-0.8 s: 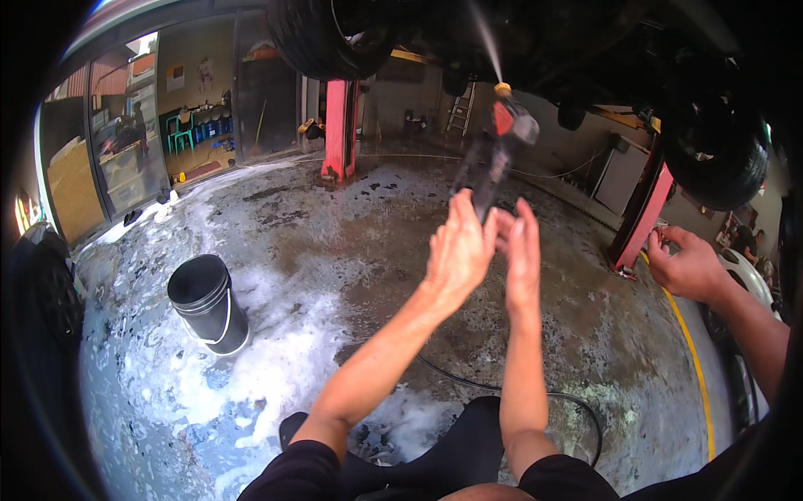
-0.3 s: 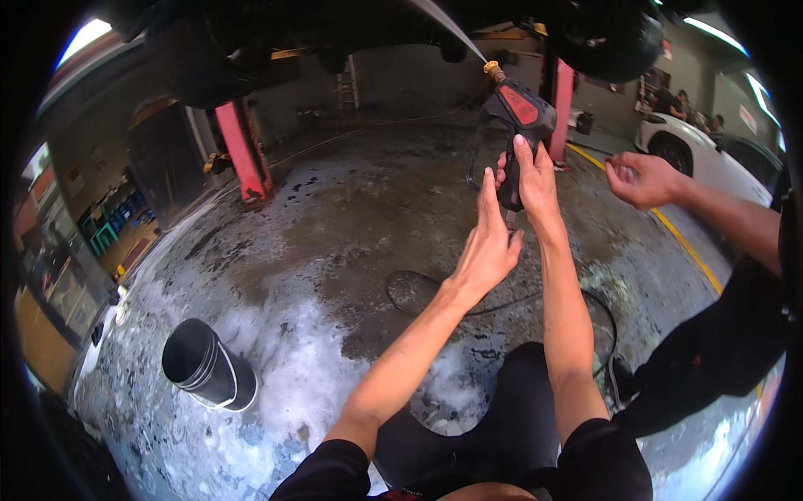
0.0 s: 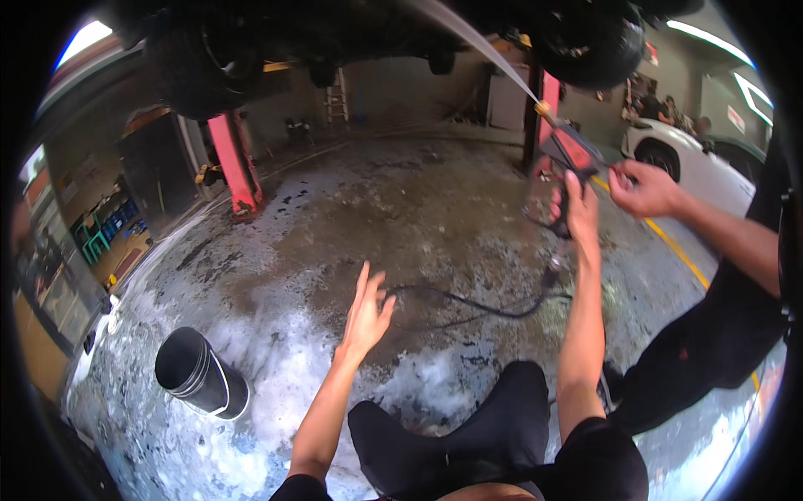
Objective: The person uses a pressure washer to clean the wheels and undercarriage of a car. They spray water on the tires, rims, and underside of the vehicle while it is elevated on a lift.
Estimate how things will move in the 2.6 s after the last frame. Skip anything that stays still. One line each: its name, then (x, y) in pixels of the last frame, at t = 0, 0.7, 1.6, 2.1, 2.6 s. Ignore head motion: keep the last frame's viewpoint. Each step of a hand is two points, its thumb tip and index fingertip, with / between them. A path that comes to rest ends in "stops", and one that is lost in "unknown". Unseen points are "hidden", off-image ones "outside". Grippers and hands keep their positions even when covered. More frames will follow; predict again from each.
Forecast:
black and red pressure washer gun: (567, 169) (621, 178) (595, 197) (594, 256) (603, 282)
black pressure washer hose: (483, 307) (524, 305) (507, 314) (504, 311) (524, 304)
left hand: (395, 300)/(385, 274) (410, 365)/(409, 358) (377, 379)/(377, 372) (332, 423)/(327, 420) (384, 415)/(351, 416)
right hand: (570, 173)/(559, 179) (622, 184)/(619, 197) (599, 198)/(593, 197) (578, 262)/(596, 263) (492, 377)/(503, 362)

